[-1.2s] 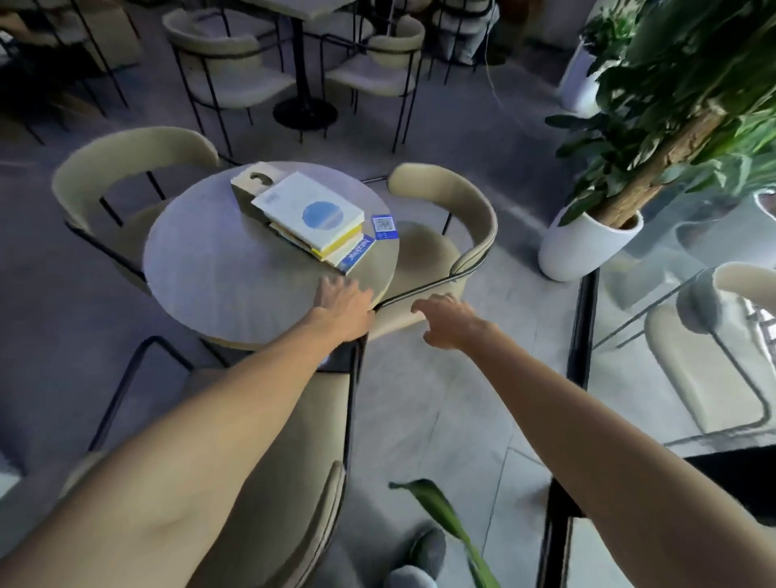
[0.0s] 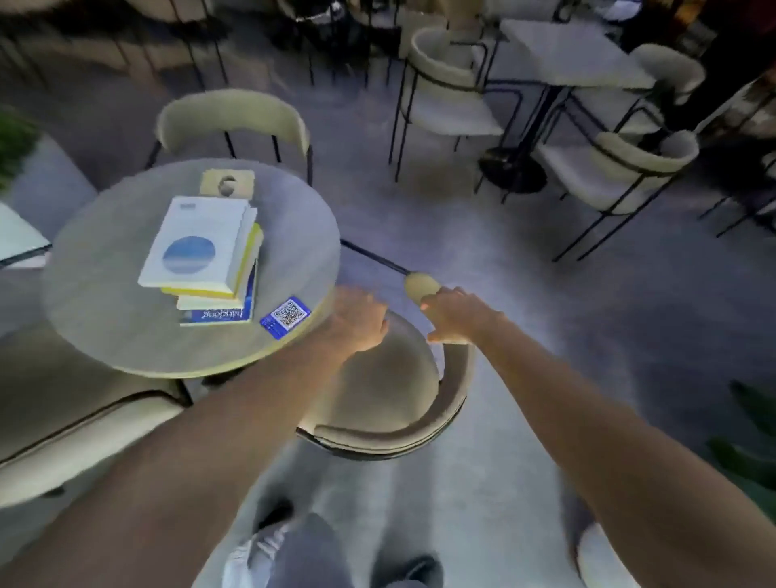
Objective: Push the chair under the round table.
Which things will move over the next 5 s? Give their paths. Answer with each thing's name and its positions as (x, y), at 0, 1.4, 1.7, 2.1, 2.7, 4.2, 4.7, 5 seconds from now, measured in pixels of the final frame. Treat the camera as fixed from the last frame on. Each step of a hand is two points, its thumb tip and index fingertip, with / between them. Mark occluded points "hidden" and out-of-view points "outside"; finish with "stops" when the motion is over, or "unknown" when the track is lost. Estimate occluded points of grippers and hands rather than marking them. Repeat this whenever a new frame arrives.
beige padded chair with black metal frame: (378, 376) (378, 376) (371, 366) (364, 367) (365, 370) (371, 384) (383, 382) (383, 382)
left hand: (383, 318)/(374, 306) (449, 404)/(437, 411) (444, 400)/(435, 417) (446, 422)/(431, 411) (452, 431)/(445, 424) (494, 429)/(473, 426) (442, 331)/(422, 330) (426, 255)/(402, 259)
right hand: (426, 339)/(421, 304) (457, 368)/(458, 368) (454, 366)/(459, 370) (455, 368)/(462, 369) (464, 377)/(471, 376) (493, 388)/(509, 383) (462, 305)/(457, 306) (449, 244)/(452, 252)

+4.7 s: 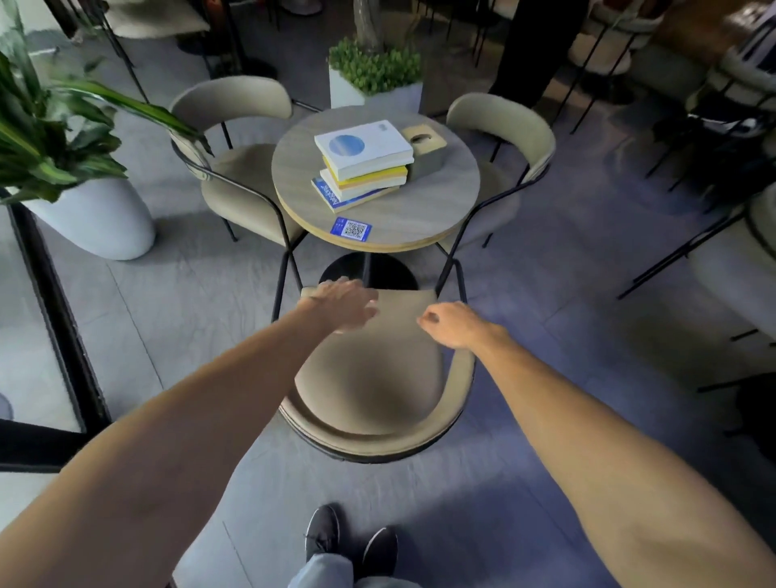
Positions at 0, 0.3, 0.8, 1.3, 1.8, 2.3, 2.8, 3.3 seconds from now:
left hand: (377, 305)/(375, 297) (435, 255)/(425, 247) (553, 191)/(530, 194) (539, 125)/(521, 127) (518, 85)/(507, 89) (497, 95)/(482, 100) (502, 95)/(495, 106) (532, 114)/(529, 126)
right hand: (419, 317)/(427, 327) (470, 274)/(472, 288) (560, 208)/(553, 206) (576, 129)/(569, 125) (558, 71)/(550, 75) (511, 71)/(498, 76) (498, 76)/(486, 85) (519, 103)/(510, 114)

